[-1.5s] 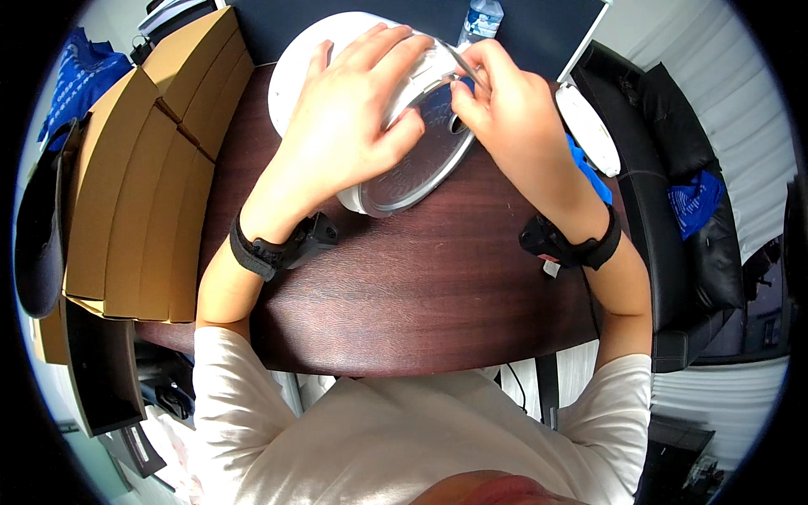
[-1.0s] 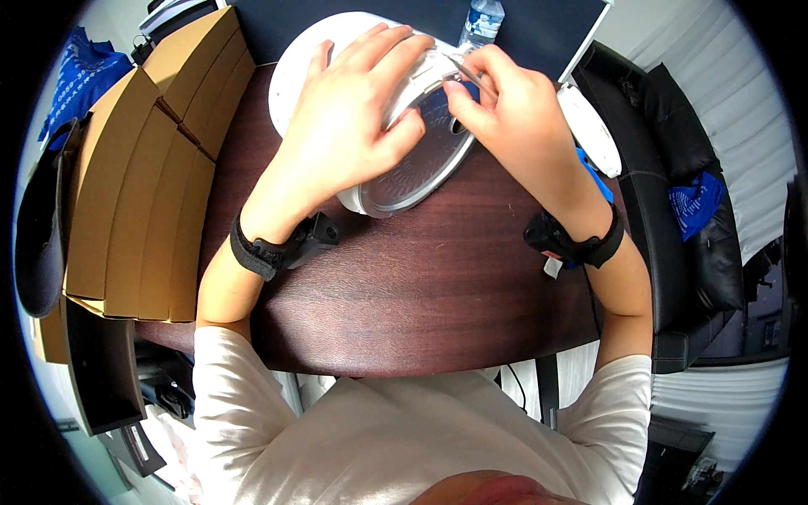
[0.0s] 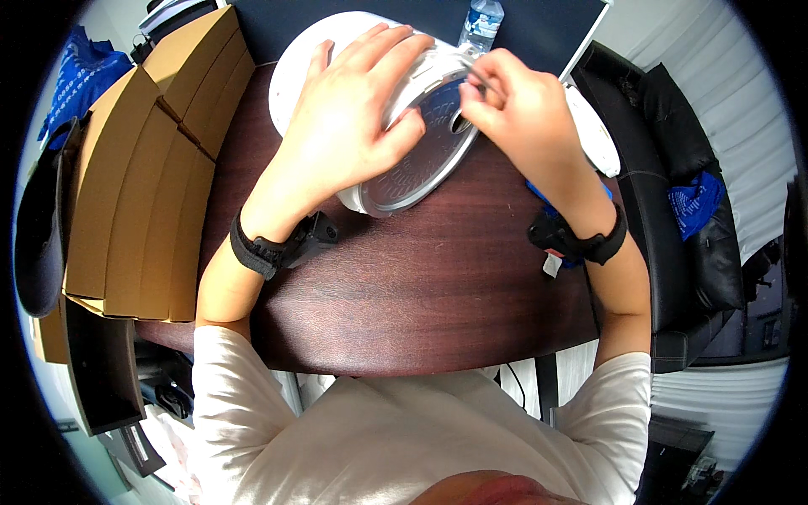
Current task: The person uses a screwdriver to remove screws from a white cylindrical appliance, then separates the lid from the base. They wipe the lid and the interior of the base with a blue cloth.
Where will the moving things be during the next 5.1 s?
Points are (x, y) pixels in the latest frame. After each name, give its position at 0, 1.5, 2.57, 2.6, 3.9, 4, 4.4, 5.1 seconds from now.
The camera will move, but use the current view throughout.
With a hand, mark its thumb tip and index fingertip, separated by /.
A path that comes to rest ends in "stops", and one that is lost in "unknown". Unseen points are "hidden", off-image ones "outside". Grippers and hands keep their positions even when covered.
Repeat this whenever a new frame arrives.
white cylindrical appliance body: (347, 101) (365, 90) (358, 119) (356, 118) (339, 141) stops
round silver metal lid: (419, 157) (420, 155) (441, 244) (441, 244) (441, 244) (441, 244) (437, 230) (444, 259)
gray-handled screwdriver: (485, 82) (525, 180) (530, 243) (529, 236) (537, 216) stops
blue cloth: (603, 191) (603, 191) (603, 191) (603, 191) (591, 254) (538, 269) (475, 296) (475, 277)
left hand: (406, 110)/(425, 41) (392, 124)/(416, 44) (295, 125)/(300, 60) (290, 125)/(292, 61) (356, 271)/(382, 236) (378, 302)/(399, 271) (399, 303)/(417, 284) (399, 315)/(427, 281)
right hand: (460, 93)/(477, 82) (492, 143)/(497, 133) (506, 209)/(505, 202) (506, 205)/(505, 197) (635, 262)/(627, 209) (580, 279)/(567, 230) (450, 288)/(454, 231) (420, 222)/(413, 204)

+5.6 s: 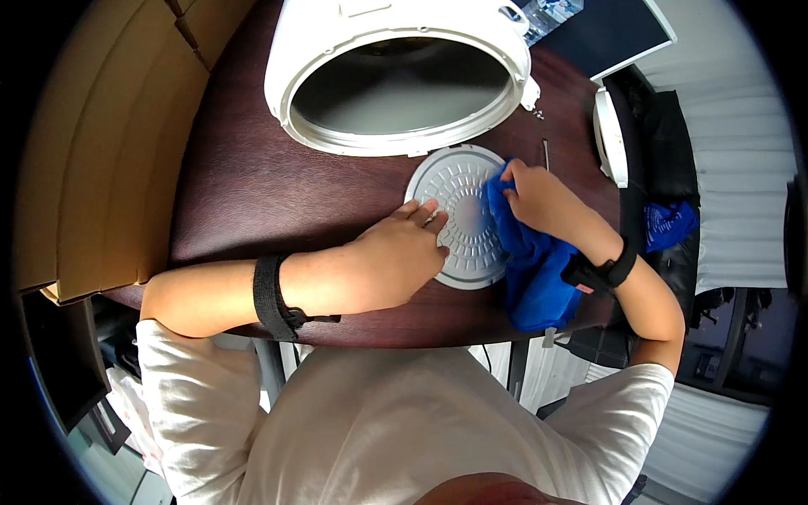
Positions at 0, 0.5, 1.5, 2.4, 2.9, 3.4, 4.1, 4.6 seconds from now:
round silver metal lid: (466, 216) (465, 228) (464, 224) (483, 215) (477, 212) (479, 201) (468, 201) (467, 196)
blue cloth: (533, 259) (535, 291) (511, 330) (491, 319) (532, 306) (488, 315) (502, 313) (497, 314)
left hand: (410, 277)/(441, 245) (414, 268)/(436, 251) (414, 273)/(438, 229) (422, 250)/(438, 232) (420, 241)/(429, 232) (428, 252)/(432, 230) (410, 228)/(416, 218) (413, 226)/(417, 218)
right hand: (509, 191)/(508, 178) (523, 246)/(522, 232) (490, 289)/(488, 278) (451, 260)/(447, 246) (517, 256)/(515, 249) (449, 253)/(448, 242) (471, 263)/(471, 251) (453, 255)/(456, 243)

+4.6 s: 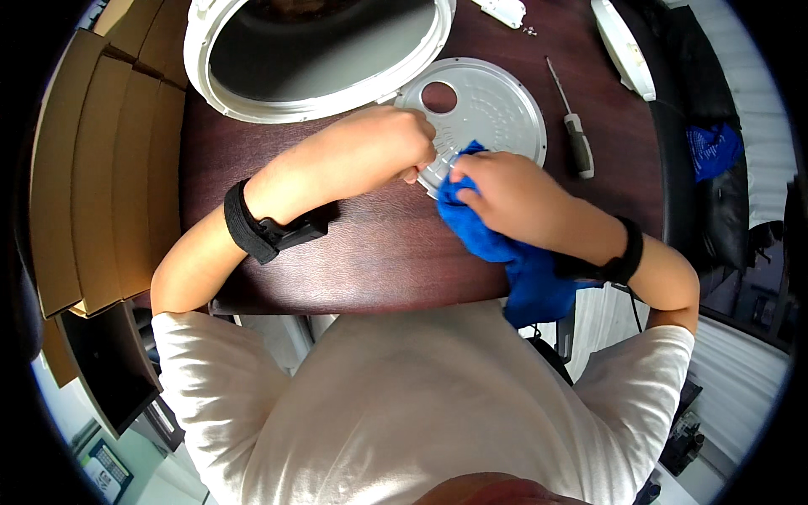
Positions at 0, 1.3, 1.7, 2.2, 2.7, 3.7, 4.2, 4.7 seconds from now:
round silver metal lid: (471, 130) (456, 119) (448, 192) (451, 193) (444, 197) (454, 193) (472, 192) (473, 181)
blue cloth: (518, 256) (587, 226) (563, 234) (547, 225) (533, 209) (539, 286) (535, 295) (513, 299)
left hand: (407, 171)/(410, 162) (422, 35)/(417, 36) (430, 111)/(441, 87) (428, 234)/(462, 208) (428, 247)/(455, 212) (429, 263)/(461, 213) (442, 217)/(492, 184) (456, 214)/(505, 175)
right hand: (460, 195)/(462, 181) (592, 170)/(595, 151) (524, 180)/(517, 140) (501, 157)/(494, 139) (460, 133)/(451, 116) (519, 264)/(527, 250) (524, 265)/(533, 255) (513, 280)/(516, 267)

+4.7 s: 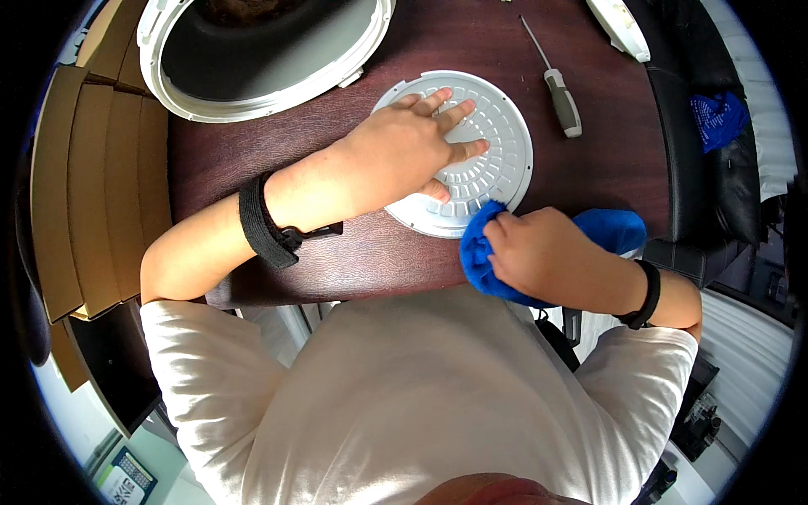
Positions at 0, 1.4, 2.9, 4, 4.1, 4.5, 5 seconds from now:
round silver metal lid: (452, 154) (478, 131) (481, 124) (475, 121) (475, 121) (456, 86) (466, 94)
blue cloth: (505, 278) (496, 266) (541, 247) (544, 241) (583, 235) (532, 195) (527, 200)
left hand: (437, 191)/(486, 145) (466, 152)/(503, 120) (420, 109)/(458, 104) (381, 193)/(416, 165) (429, 250)/(448, 205) (464, 246)/(488, 205) (464, 275)/(484, 216)
right hand: (504, 257)/(506, 243) (504, 245)/(502, 231) (546, 210)/(544, 189) (570, 201)/(549, 168) (616, 174)/(585, 137) (472, 141)/(460, 137) (462, 166)/(446, 163)

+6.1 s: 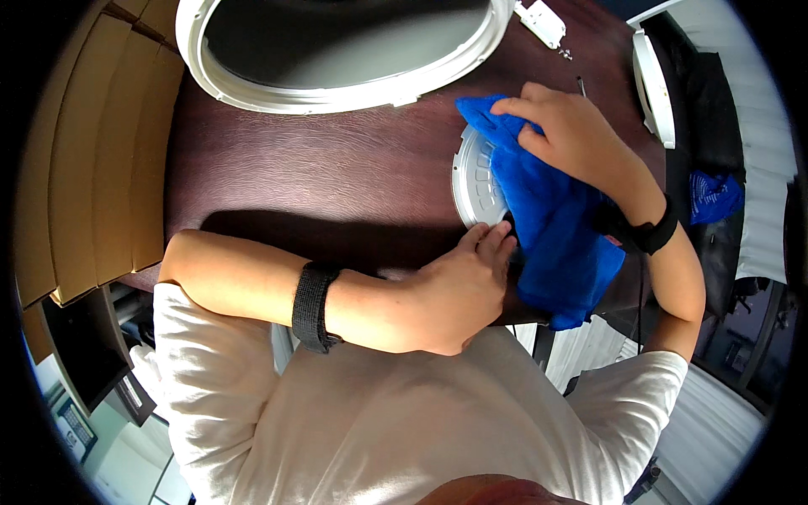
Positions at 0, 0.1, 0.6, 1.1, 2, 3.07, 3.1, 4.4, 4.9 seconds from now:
round silver metal lid: (486, 181) (487, 180) (490, 179) (524, 151) (526, 177) (503, 176) (500, 178) (500, 178) (527, 158)
blue cloth: (552, 221) (553, 218) (549, 240) (541, 265) (559, 291) (557, 260) (555, 257) (553, 247) (539, 275)
left hand: (465, 315)/(490, 258) (466, 313)/(490, 258) (466, 312)/(495, 254) (464, 313)/(492, 254) (458, 304)/(492, 256) (447, 302)/(490, 253) (448, 302)/(491, 254) (457, 310)/(479, 259) (457, 313)/(473, 268)
right hand: (523, 127)/(501, 108) (528, 121)/(512, 98) (521, 165)/(524, 148) (508, 201)/(491, 182) (554, 243)/(547, 220) (528, 168)/(529, 154) (523, 161)/(524, 146) (537, 144)/(543, 131) (523, 215)/(529, 201)

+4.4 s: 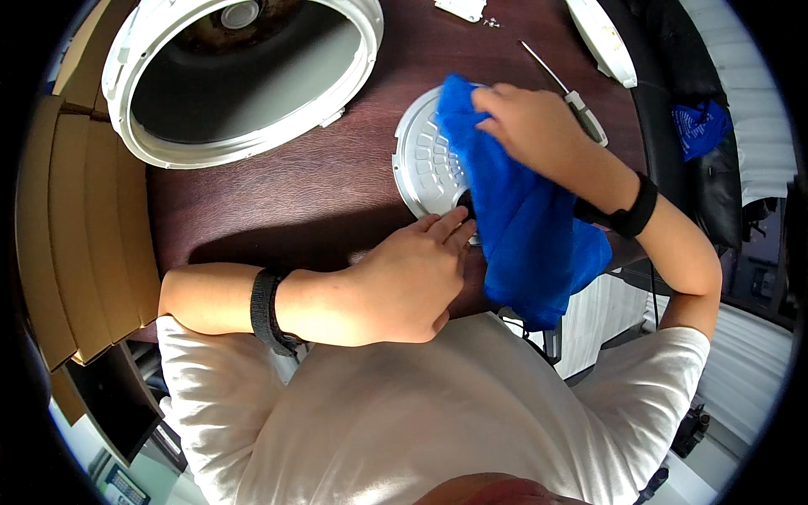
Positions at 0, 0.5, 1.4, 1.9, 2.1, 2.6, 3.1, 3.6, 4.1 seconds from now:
round silver metal lid: (444, 165) (468, 139) (458, 152) (473, 133) (471, 151) (474, 155) (473, 130) (470, 155) (467, 158)
blue cloth: (524, 221) (514, 251) (528, 241) (506, 253) (501, 272) (523, 274) (510, 247) (555, 246) (572, 215)
left hand: (436, 304)/(448, 250) (437, 307)/(445, 260) (424, 259)/(456, 236) (388, 155)/(418, 145) (393, 150)/(430, 134) (413, 153)/(432, 132) (403, 161)/(413, 145) (410, 166)/(429, 133) (432, 241)/(467, 206)
right hand: (481, 122)/(484, 107) (482, 196)/(484, 180) (519, 178)/(519, 160) (460, 183)/(454, 159) (457, 216)/(446, 199) (523, 239)/(511, 220) (480, 179)/(475, 166) (569, 189)/(566, 174) (609, 143)/(605, 124)

